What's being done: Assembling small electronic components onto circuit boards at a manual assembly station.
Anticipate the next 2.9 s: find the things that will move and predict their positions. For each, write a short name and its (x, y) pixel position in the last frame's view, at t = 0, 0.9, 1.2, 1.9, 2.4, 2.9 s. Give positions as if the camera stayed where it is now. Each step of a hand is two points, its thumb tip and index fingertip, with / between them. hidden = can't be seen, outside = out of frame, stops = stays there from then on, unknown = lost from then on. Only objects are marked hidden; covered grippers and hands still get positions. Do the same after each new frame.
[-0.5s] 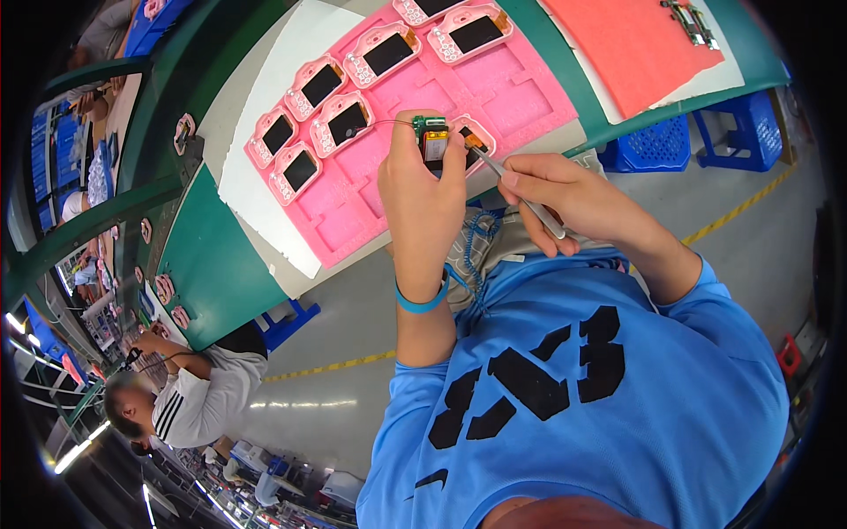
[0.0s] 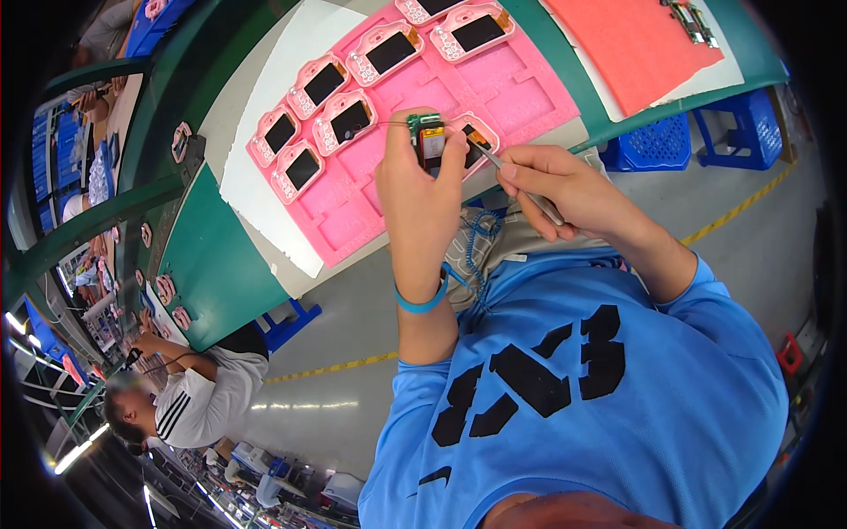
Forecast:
green circuit board with battery and wire: (429, 140) (451, 181) (451, 181) (448, 170) (463, 172) (457, 142)
metal tweezers: (519, 183) (518, 181) (517, 184) (514, 185) (481, 156) (475, 140)
left hand: (456, 140)/(440, 127) (472, 181)/(471, 164) (473, 180)/(471, 166) (467, 162)/(476, 167) (414, 114)/(466, 119) (461, 169)/(420, 114)
right hand: (507, 172)/(513, 198) (521, 191)/(509, 194) (521, 191)/(508, 192) (519, 194)/(504, 200) (494, 165)/(459, 139) (482, 145)/(455, 120)

